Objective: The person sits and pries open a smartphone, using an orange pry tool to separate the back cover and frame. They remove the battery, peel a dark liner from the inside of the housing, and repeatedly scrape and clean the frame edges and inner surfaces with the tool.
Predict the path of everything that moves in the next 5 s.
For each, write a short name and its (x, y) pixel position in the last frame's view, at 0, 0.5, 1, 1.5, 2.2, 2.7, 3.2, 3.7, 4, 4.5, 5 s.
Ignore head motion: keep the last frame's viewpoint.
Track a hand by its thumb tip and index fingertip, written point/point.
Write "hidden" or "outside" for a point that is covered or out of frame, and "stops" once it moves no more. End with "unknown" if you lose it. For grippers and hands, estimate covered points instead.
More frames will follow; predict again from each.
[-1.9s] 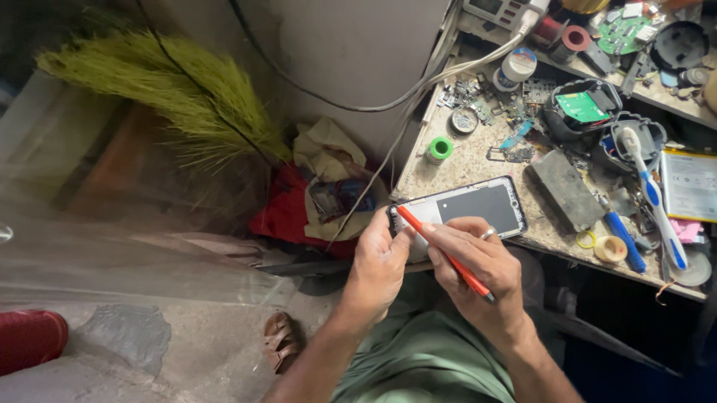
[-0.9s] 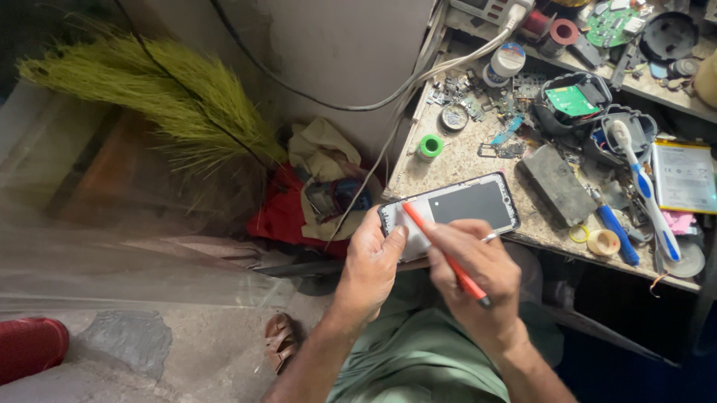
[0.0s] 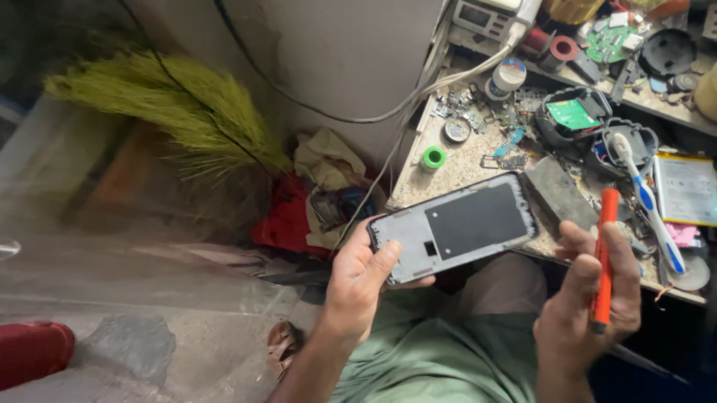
silver and black smartphone frame: (451, 231) (487, 258) (480, 265) (466, 268) (466, 269) (451, 279) (442, 291) (438, 297) (433, 300) (434, 309) (431, 308)
orange utility knife: (605, 260) (525, 285) (513, 291) (499, 282) (503, 282) (491, 283) (484, 297) (479, 299) (475, 298) (469, 295) (466, 295)
left hand: (396, 246)/(407, 224) (410, 257)/(406, 241) (394, 246)/(384, 247) (325, 248)/(325, 252) (404, 304)/(396, 294) (371, 278)/(375, 264) (431, 259)/(422, 251) (422, 267)/(411, 254) (413, 281)/(411, 276) (405, 259)/(395, 260) (401, 264)/(389, 266)
right hand: (575, 261)/(593, 224) (510, 268)/(504, 249) (494, 277)/(490, 258) (493, 271)/(486, 257) (490, 278)/(483, 259) (482, 278)/(471, 264) (463, 292)/(457, 277) (459, 295)/(453, 282) (457, 298)/(456, 287) (461, 300)/(450, 277) (457, 297)/(445, 282)

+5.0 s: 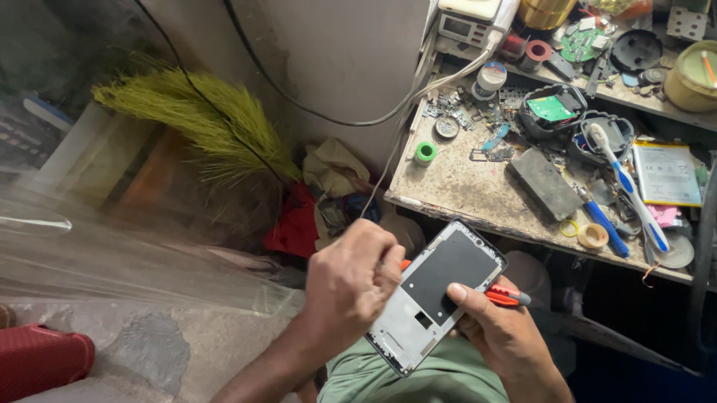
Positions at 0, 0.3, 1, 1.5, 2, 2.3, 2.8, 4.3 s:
silver and black smartphone frame: (432, 298) (434, 296) (431, 296) (472, 337) (458, 296) (452, 268) (477, 249) (479, 257)
orange utility knife: (465, 284) (467, 282) (467, 282) (510, 323) (518, 282) (603, 275) (526, 261) (501, 255)
left hand: (399, 249)/(388, 252) (373, 248)/(367, 243) (393, 256)/(385, 258) (366, 279)/(375, 268) (427, 286)/(445, 275) (424, 258)/(439, 251) (472, 264)/(466, 242) (465, 239)/(465, 251)
right hand: (456, 285)/(445, 274) (459, 286)/(443, 270) (456, 289)/(444, 269) (500, 330)/(480, 272) (512, 267)/(483, 263) (601, 264)/(584, 242) (521, 258)/(514, 233) (491, 247)/(488, 220)

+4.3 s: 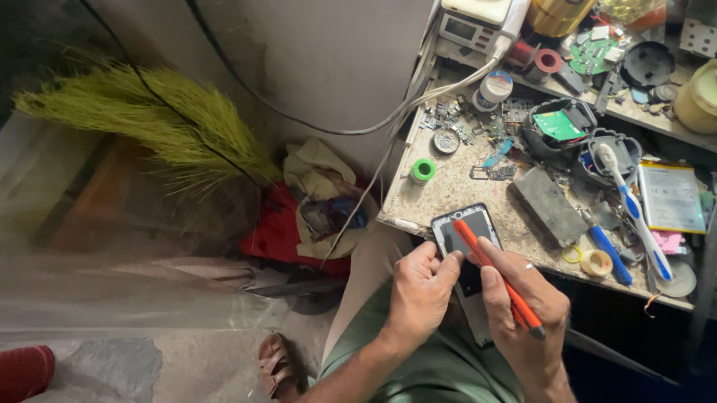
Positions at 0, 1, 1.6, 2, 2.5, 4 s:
orange utility knife: (499, 278) (486, 276) (477, 280) (490, 271) (488, 272) (481, 276)
right hand: (488, 268)/(486, 240) (474, 267)/(475, 242) (463, 273)/(464, 243) (477, 262)/(475, 236) (472, 265)/(470, 239) (465, 269)/(465, 240)

